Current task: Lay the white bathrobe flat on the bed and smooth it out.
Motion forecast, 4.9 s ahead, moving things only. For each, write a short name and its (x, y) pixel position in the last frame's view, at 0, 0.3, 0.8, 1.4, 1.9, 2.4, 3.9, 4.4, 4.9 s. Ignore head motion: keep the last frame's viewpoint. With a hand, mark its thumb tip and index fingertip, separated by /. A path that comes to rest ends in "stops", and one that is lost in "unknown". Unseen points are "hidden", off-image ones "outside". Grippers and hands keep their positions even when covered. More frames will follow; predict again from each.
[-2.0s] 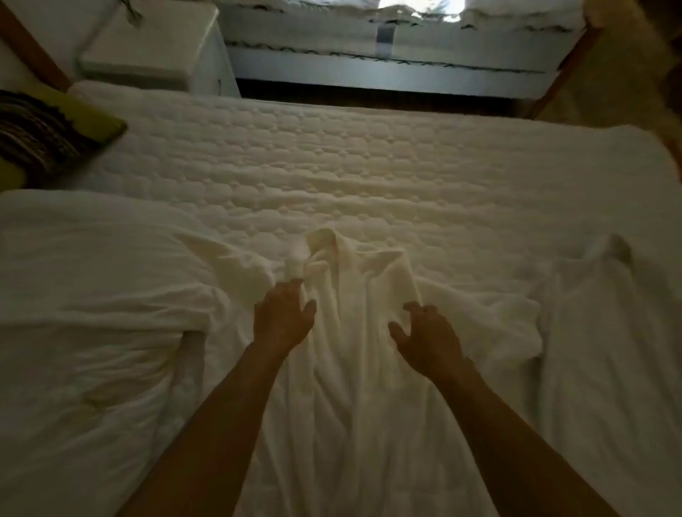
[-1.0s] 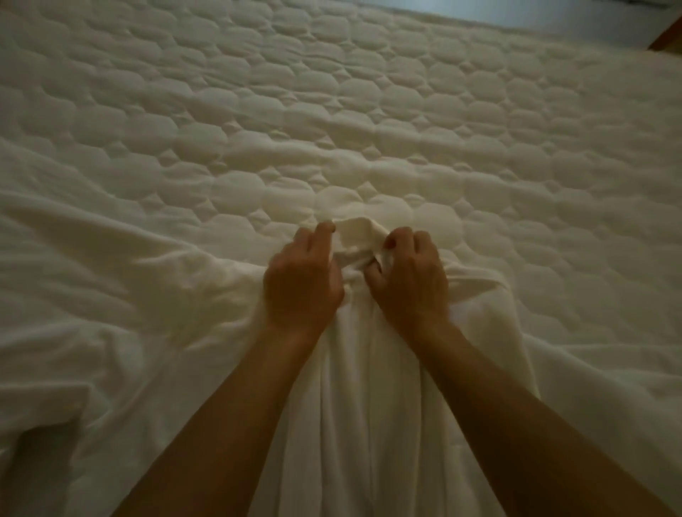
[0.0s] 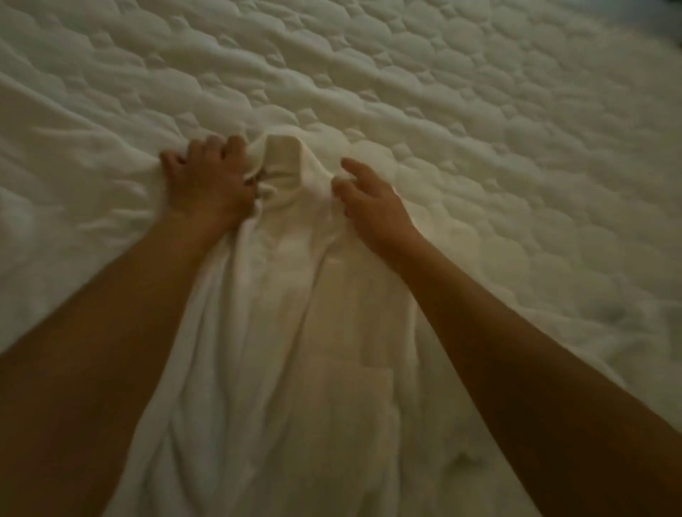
white bathrobe: (288, 416) (302, 486) outside (344, 482) (398, 441) (403, 444) (128, 415) outside (6, 385)
left hand: (256, 176)/(229, 150) (417, 289)/(403, 230) (435, 332)/(417, 279) (494, 299)/(486, 246) (560, 260)/(531, 257) (525, 260)/(503, 255) outside outside outside
right hand: (337, 179)/(334, 169) (537, 346)/(532, 355) (579, 359)/(590, 360) outside outside outside (296, 278)/(346, 252) outside outside/(37, 173)

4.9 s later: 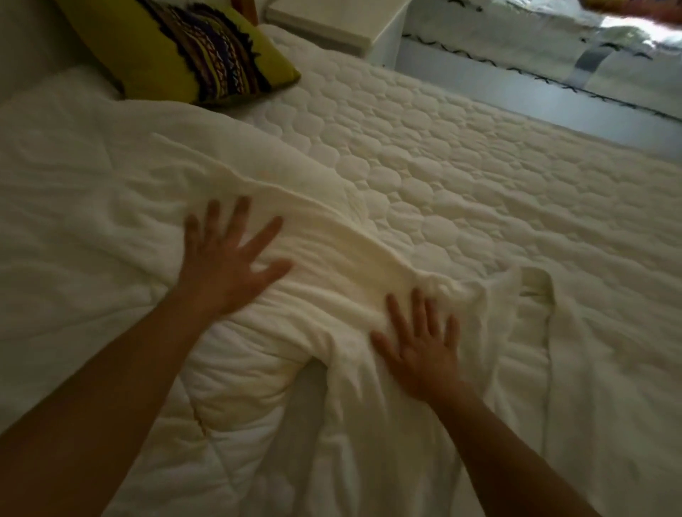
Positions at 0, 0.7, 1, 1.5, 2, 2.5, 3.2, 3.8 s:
white bathrobe: (448, 448) outside outside outside outside outside outside outside
left hand: (290, 264)/(279, 217) (520, 432)/(505, 384) outside/(502, 472) outside outside outside outside outside
right hand: (378, 330)/(397, 291) (548, 504)/(556, 455) (551, 500)/(561, 444) (560, 506)/(567, 451) outside outside outside unknown

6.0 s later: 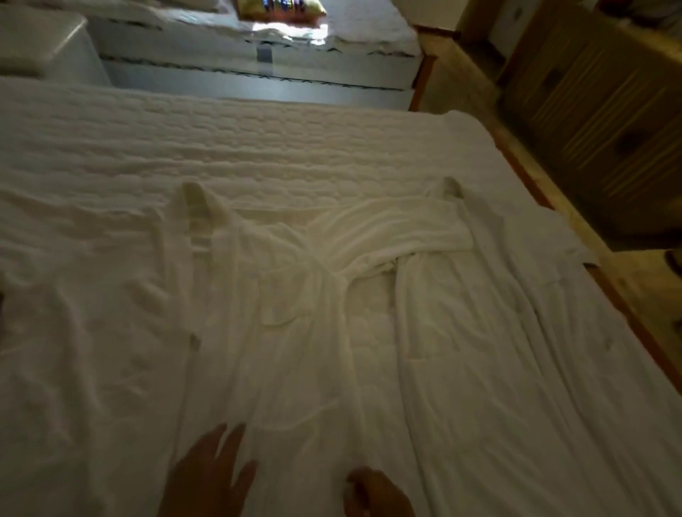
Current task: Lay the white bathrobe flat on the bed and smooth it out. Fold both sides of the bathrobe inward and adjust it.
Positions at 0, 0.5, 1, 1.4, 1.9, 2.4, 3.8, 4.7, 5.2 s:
white bathrobe: (192, 384) (286, 321) (275, 317) (226, 365) (184, 396) (131, 358) (26, 319) (95, 307) (55, 294)
left hand: (257, 441)/(252, 425) (340, 283)/(318, 256) (338, 235)/(316, 249) (189, 190)/(218, 207) (139, 282)/(147, 283) (13, 202)/(26, 188) outside outside outside
right hand: (345, 497)/(348, 486) (440, 228)/(438, 243) (434, 188)/(435, 192) (195, 252)/(192, 228) (136, 334)/(158, 293) (129, 291)/(132, 243) outside (79, 197)/(110, 203) (77, 184)/(109, 197)

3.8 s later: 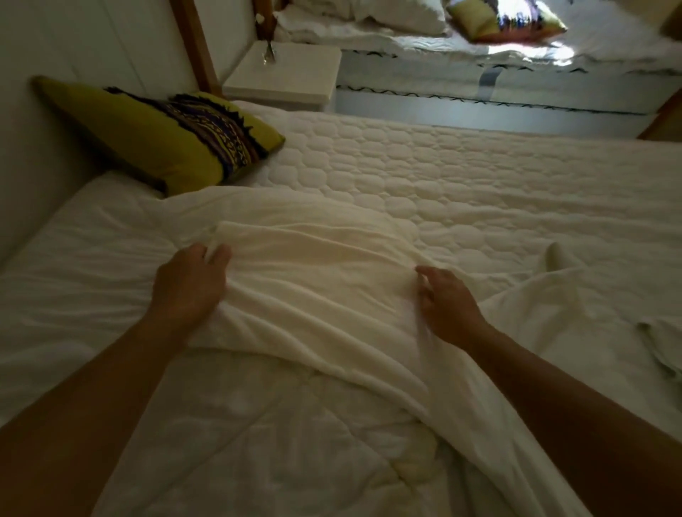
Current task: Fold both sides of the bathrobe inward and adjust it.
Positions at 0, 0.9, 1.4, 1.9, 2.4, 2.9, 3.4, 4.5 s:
white bathrobe: (522, 437) (549, 417) (515, 396) (555, 406) (535, 385) (535, 367) (525, 392) (529, 421)
left hand: (226, 243)/(212, 259) (218, 244)/(196, 254) (226, 223)/(211, 236) (466, 254)/(449, 223) (459, 313)/(451, 285) stops
right hand: (418, 285)/(417, 270) (466, 259)/(485, 266) (481, 247)/(494, 260) (545, 244)/(545, 265) (549, 228)/(573, 252) (581, 264)/(562, 251) (568, 220)/(566, 229) (548, 321)/(577, 301)

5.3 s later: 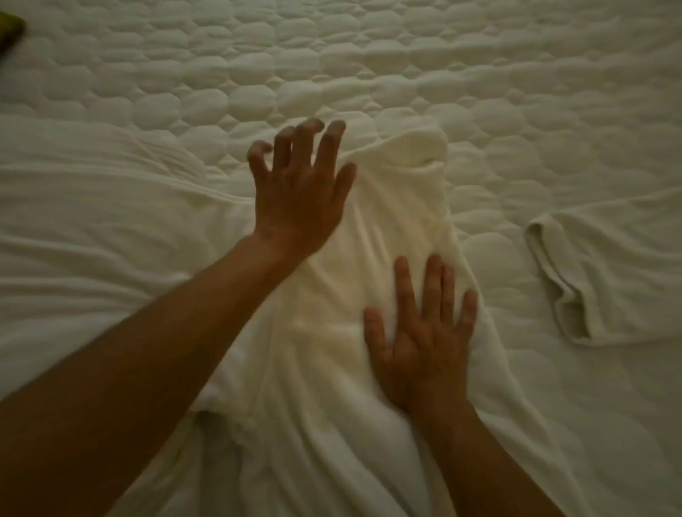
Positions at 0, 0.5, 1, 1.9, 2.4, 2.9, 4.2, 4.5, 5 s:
white bathrobe: (352, 426) outside outside outside outside outside outside outside outside
left hand: (348, 166)/(334, 128) (330, 340)/(313, 286) outside/(394, 511) unknown
right hand: (373, 312)/(406, 261) (386, 388)/(413, 321) outside unknown

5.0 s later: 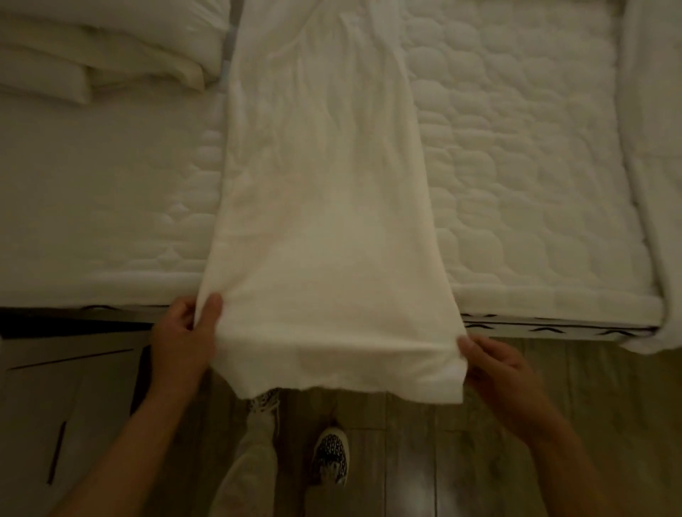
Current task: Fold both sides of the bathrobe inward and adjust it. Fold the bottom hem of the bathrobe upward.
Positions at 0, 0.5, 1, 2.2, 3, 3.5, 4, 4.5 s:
white bathrobe: (325, 139) (326, 155) (318, 129) (329, 36) outside (333, 9) (342, 10) (344, 7)
left hand: (219, 294)/(219, 302) (237, 316)/(222, 313) (331, 225)/(324, 183) outside outside outside outside outside
right hand: (456, 341)/(437, 347) (412, 362)/(414, 352) (329, 210)/(340, 171) outside outside outside outside outside

